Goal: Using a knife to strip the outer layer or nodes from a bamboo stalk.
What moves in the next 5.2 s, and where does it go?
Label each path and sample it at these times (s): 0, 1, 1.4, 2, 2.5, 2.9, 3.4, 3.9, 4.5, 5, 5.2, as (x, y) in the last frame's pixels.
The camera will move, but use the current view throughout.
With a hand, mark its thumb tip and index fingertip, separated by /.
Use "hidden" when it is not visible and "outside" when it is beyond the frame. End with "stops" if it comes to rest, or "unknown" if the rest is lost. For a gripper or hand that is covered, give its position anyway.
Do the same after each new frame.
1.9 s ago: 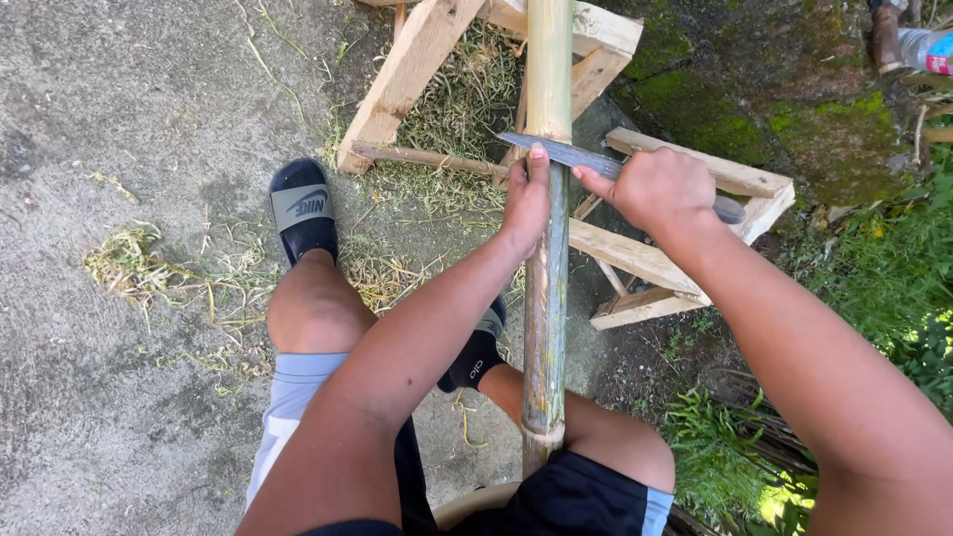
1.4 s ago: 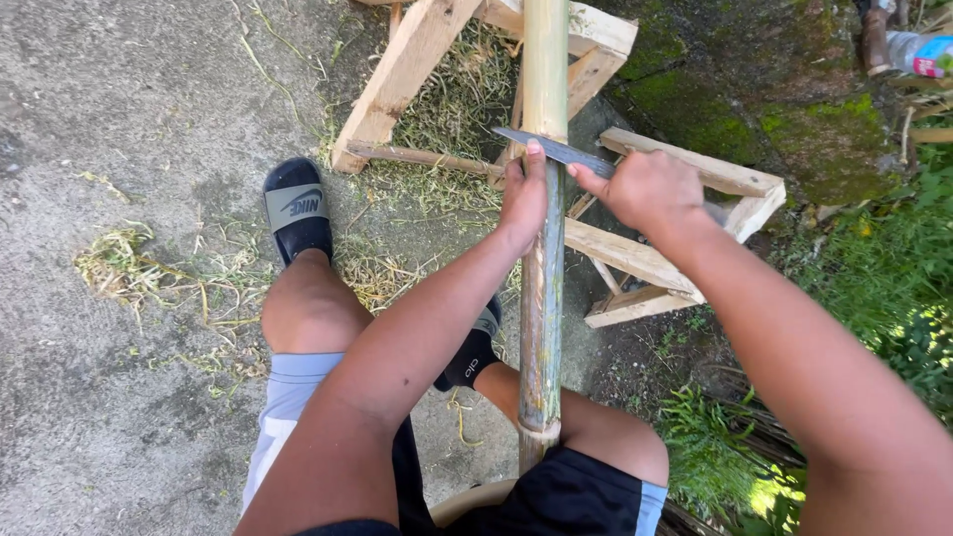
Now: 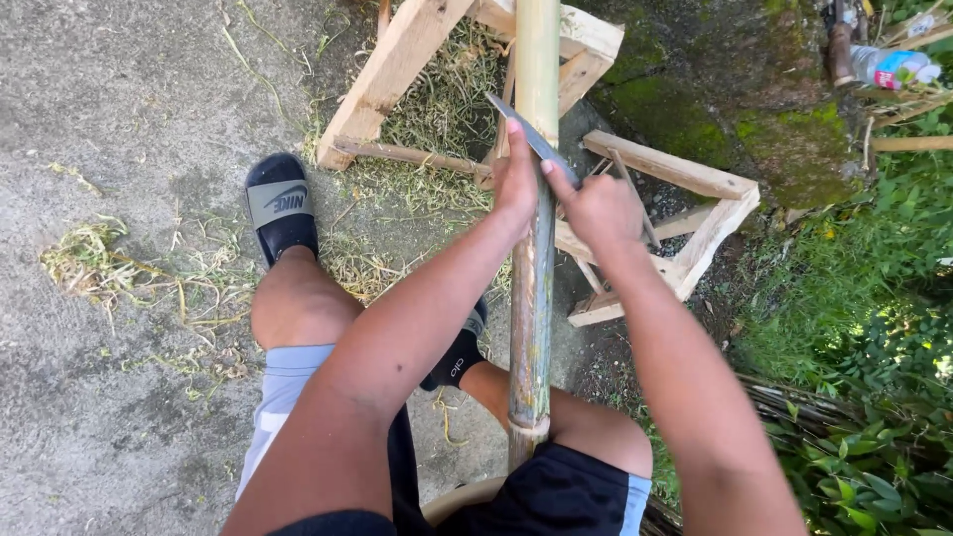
long steel knife: (561, 167) (577, 171) (562, 138) (600, 256) (603, 240) (612, 228) (593, 181) (584, 169) stops
bamboo stalk: (533, 238) (530, 243) (524, 248) (509, 241) (492, 233) (512, 226) (528, 233) stops
left hand: (511, 126)/(529, 157) (525, 139)/(510, 161) (531, 127)/(499, 164) (491, 97)/(471, 105) (475, 99)/(484, 115) (544, 170)/(522, 160) (560, 191)/(512, 174) (518, 150)/(515, 142) stops
right hand: (545, 168)/(581, 206) (560, 176)/(600, 203) (567, 160)/(549, 209) (584, 289)/(595, 296) (591, 265)/(598, 276) (593, 252)/(591, 278) (586, 193)/(614, 219) (559, 177)/(609, 194) stops

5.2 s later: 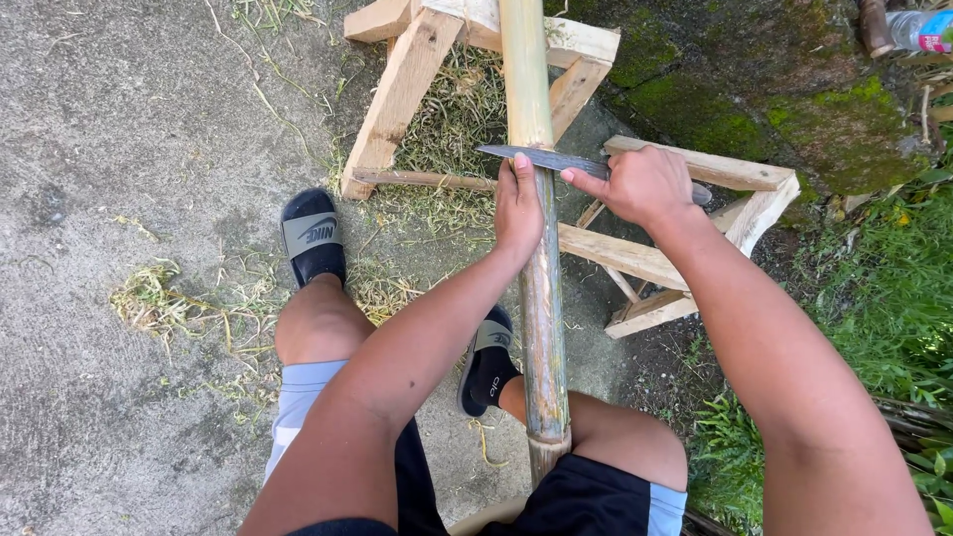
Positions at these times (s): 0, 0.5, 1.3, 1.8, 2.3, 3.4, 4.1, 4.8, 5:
long steel knife: (590, 168) (597, 161) (582, 180) (563, 179) (582, 180) (589, 176) (596, 167) stops
left hand: (519, 157)/(521, 154) (519, 153)/(525, 155) (512, 148)/(540, 165) (513, 142)/(530, 169) (514, 147)/(526, 171) (517, 155)/(534, 158) (493, 124)/(528, 156) (482, 138)/(518, 174) (482, 137)/(520, 171)
right hand: (563, 180)/(623, 194) (560, 169)/(623, 178) (555, 176)/(603, 208) (541, 185)/(585, 217) (556, 183)/(605, 209) (567, 184)/(619, 203) (564, 182)/(633, 191) stops

